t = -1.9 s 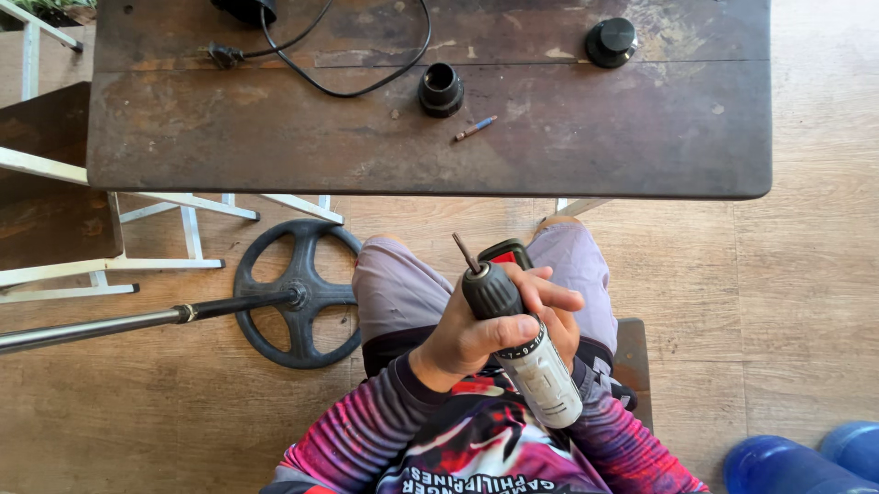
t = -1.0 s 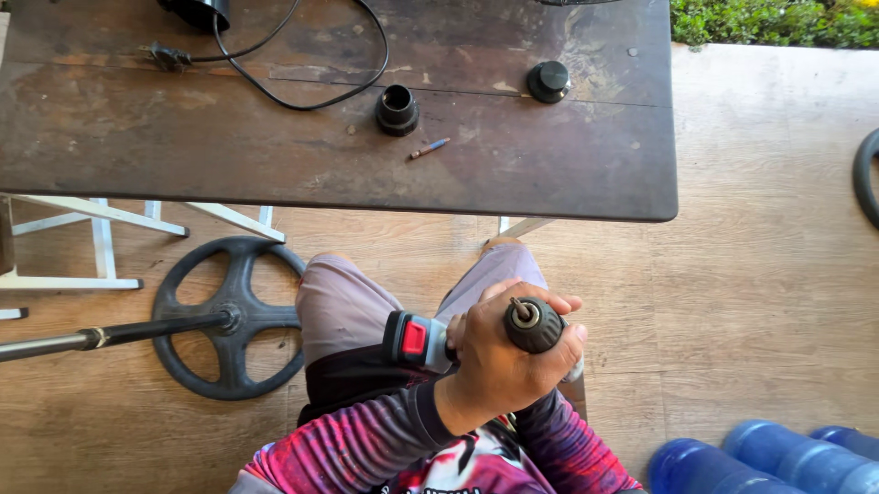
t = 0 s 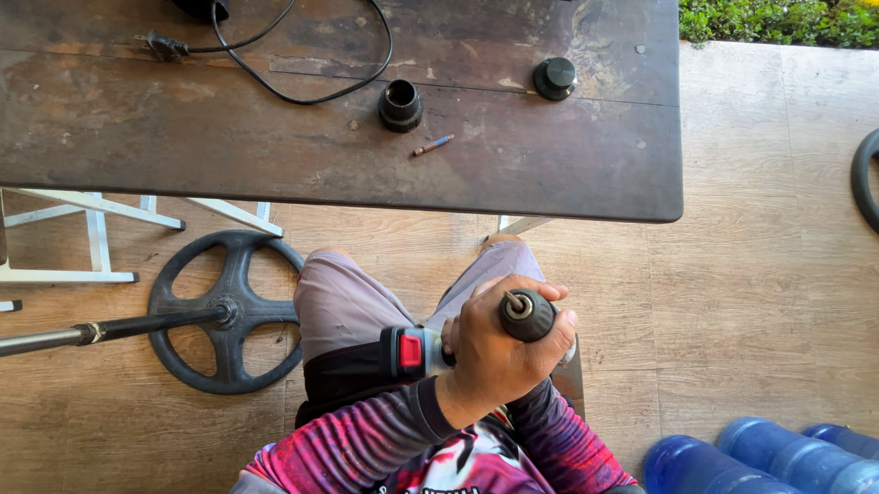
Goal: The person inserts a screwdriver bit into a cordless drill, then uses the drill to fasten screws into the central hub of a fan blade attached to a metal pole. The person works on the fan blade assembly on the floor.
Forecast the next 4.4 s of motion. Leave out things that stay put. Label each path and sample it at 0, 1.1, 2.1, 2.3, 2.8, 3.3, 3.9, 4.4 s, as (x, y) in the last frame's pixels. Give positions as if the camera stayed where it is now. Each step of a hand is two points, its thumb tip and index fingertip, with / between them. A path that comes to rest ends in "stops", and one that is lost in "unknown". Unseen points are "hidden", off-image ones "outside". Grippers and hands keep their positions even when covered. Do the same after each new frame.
grey and black cordless drill: (501, 332) (473, 384) (451, 379) (445, 383) (449, 374) (451, 366) (446, 368) (460, 384)
left hand: (565, 317)/(551, 300) (450, 402)/(468, 391) (463, 385)/(463, 369) (440, 366)/(446, 351) (453, 378)/(457, 363) (469, 389)/(463, 367) (464, 399)/(464, 375) (454, 411)/(485, 375)
right hand: (582, 321)/(552, 283) (484, 363)/(474, 319) (450, 383)/(453, 352) (450, 372)/(460, 354) (445, 361)/(459, 340) (447, 355)/(450, 332) (443, 359)/(440, 334) (449, 382)/(438, 342)

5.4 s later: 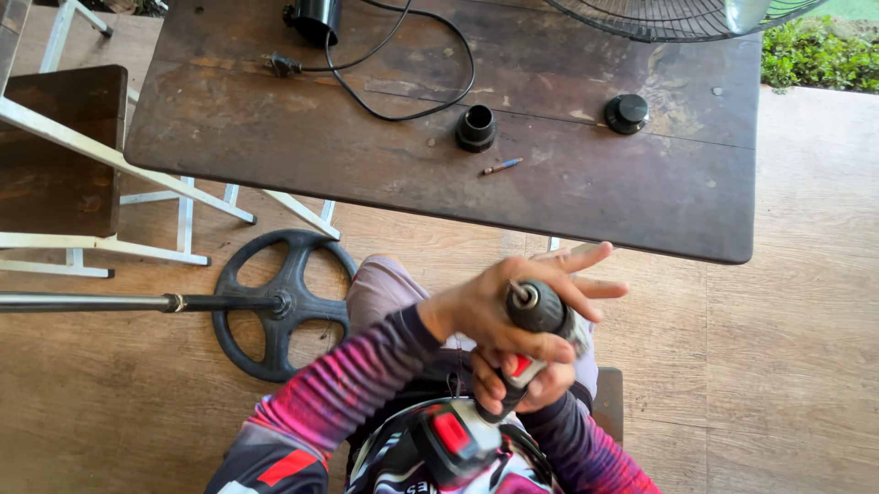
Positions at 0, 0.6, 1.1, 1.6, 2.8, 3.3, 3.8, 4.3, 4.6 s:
grey and black cordless drill: (519, 360) (527, 363) (517, 367) (539, 307) (495, 348) (516, 368) (524, 346) (516, 330) (508, 322)
left hand: (561, 359)/(588, 324) (507, 352)/(537, 341) (474, 357)/(519, 354) (496, 222)/(528, 193) (418, 198)/(485, 212) (438, 258)/(523, 260) (421, 288)/(498, 271) (438, 322)/(514, 278) (415, 295)/(505, 256)
right hand: (543, 387)/(513, 360) (547, 356)/(530, 369) (523, 351)/(518, 375) (557, 331)/(518, 307) (481, 329)/(481, 315) (491, 341)/(493, 331) (491, 373)/(483, 348) (520, 372)/(494, 350) (531, 347)/(493, 335)

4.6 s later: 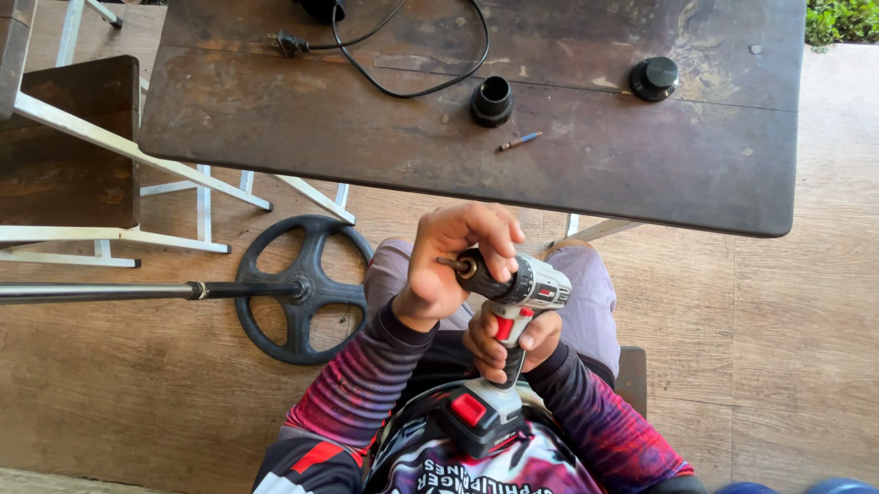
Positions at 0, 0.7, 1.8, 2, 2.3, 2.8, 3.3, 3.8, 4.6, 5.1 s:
grey and black cordless drill: (508, 316) (521, 326) (650, 191) (640, 131) (615, 105) (612, 98) (620, 108) (620, 108) (605, 81) (596, 107)
left hand: (412, 290)/(504, 249) (458, 203)/(486, 222) (334, 249)/(352, 243) (333, 272)/(347, 266) (358, 265)/(368, 257) (390, 276)/(398, 270) (342, 267)/(332, 244) (318, 355)/(314, 335) (342, 378)/(346, 367) (330, 358)/(339, 345)
right hand: (533, 340)/(494, 329) (526, 314)/(527, 285) (640, 188)/(649, 158) (620, 126)/(627, 93) (599, 111)/(613, 71) (601, 129)/(610, 55) (510, 207)/(476, 144) (482, 302)/(468, 289) (661, 120)/(650, 56) (620, 125)/(602, 69)

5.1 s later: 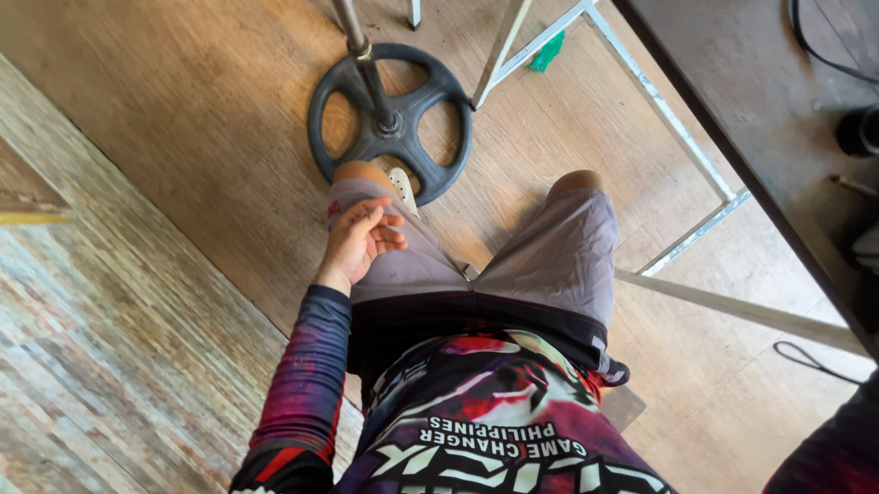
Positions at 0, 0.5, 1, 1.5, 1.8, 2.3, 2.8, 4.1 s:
grey and black cordless drill: (868, 250) (812, 333) (467, 154) (461, 183) (463, 188) (461, 172) (452, 165) (427, 164)
round black pole collar cover: (389, 125) (389, 125) (389, 125) (390, 120) (393, 120) (382, 105) (368, 49) outside
left hand: (378, 206)/(390, 202) (375, 190)/(386, 190) (381, 165)/(371, 165) (412, 177)/(397, 158) (415, 175)/(395, 155) (404, 151)/(380, 151) (391, 118)/(351, 120) (395, 90)/(367, 80)
right hand: (809, 265)/(850, 216) (697, 247)/(710, 195) (483, 207)/(459, 186) (460, 225)/(456, 215) (461, 228)/(458, 218) (457, 208)/(455, 198) (449, 200)/(449, 194) (422, 191)/(432, 174)

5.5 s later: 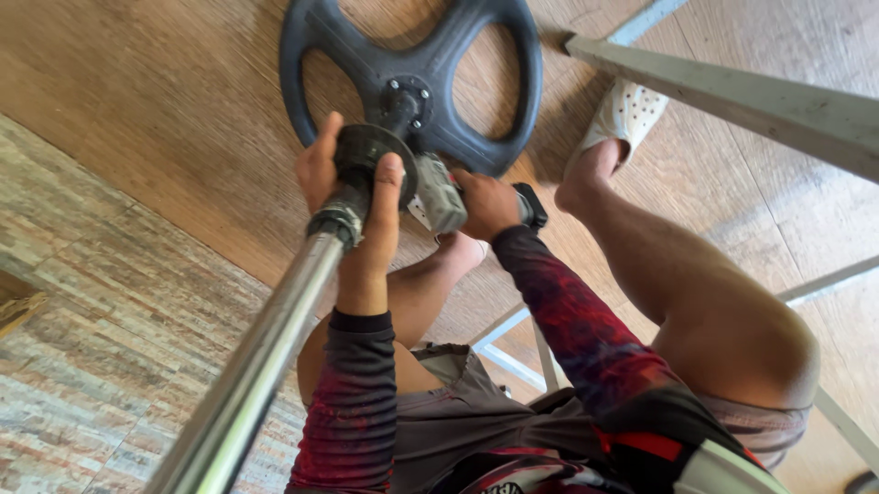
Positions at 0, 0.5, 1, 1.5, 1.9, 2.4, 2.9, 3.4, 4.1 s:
grey and black cordless drill: (453, 196) (477, 174) (465, 174) (460, 176) (461, 174) (475, 154) (444, 121) (435, 122) (460, 120)
right hand: (444, 208)/(452, 178) (472, 190)/(481, 168) (462, 186)/(468, 158) (454, 190)/(464, 157) (456, 186)/(464, 155) (461, 173)/(468, 152) (434, 142)/(450, 135) (432, 140)/(452, 136) (454, 147)/(458, 144)

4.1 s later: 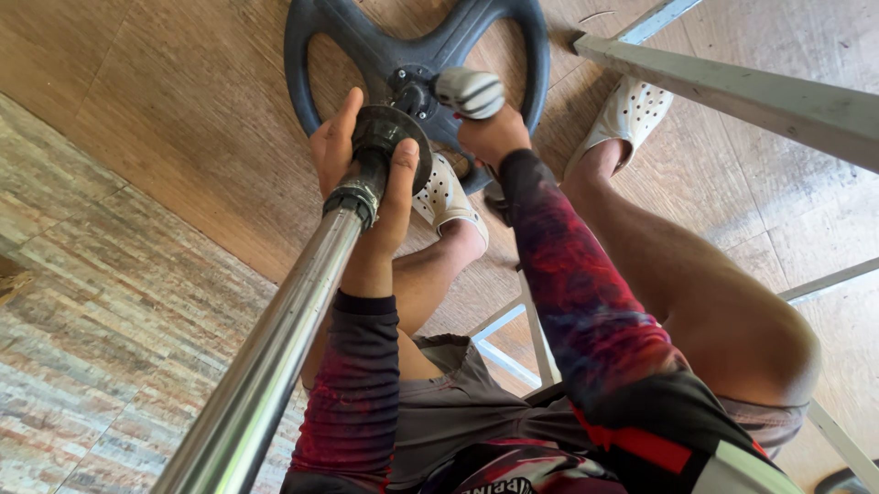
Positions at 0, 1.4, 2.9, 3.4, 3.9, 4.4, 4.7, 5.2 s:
grey and black cordless drill: (474, 104) (452, 184) (438, 165) (436, 170) (440, 175) (475, 230) (500, 267) (493, 270)
round black pole collar cover: (386, 143) (398, 148) (409, 147) (404, 149) (403, 149) (374, 163) (368, 202) (323, 281)
left hand: (412, 146)/(354, 91) (425, 150)/(368, 96) (435, 156)/(410, 117) (427, 154)/(400, 119) (424, 153)/(397, 117) (398, 160)/(380, 132) (384, 215)/(363, 196) (288, 255)/(267, 235)
right hand: (467, 132)/(471, 129) (451, 196)/(462, 171) (426, 176)/(448, 169) (426, 181)/(442, 172) (433, 174)/(445, 164) (475, 251)/(482, 233) (504, 294)/(506, 267) (503, 294)/(498, 270)

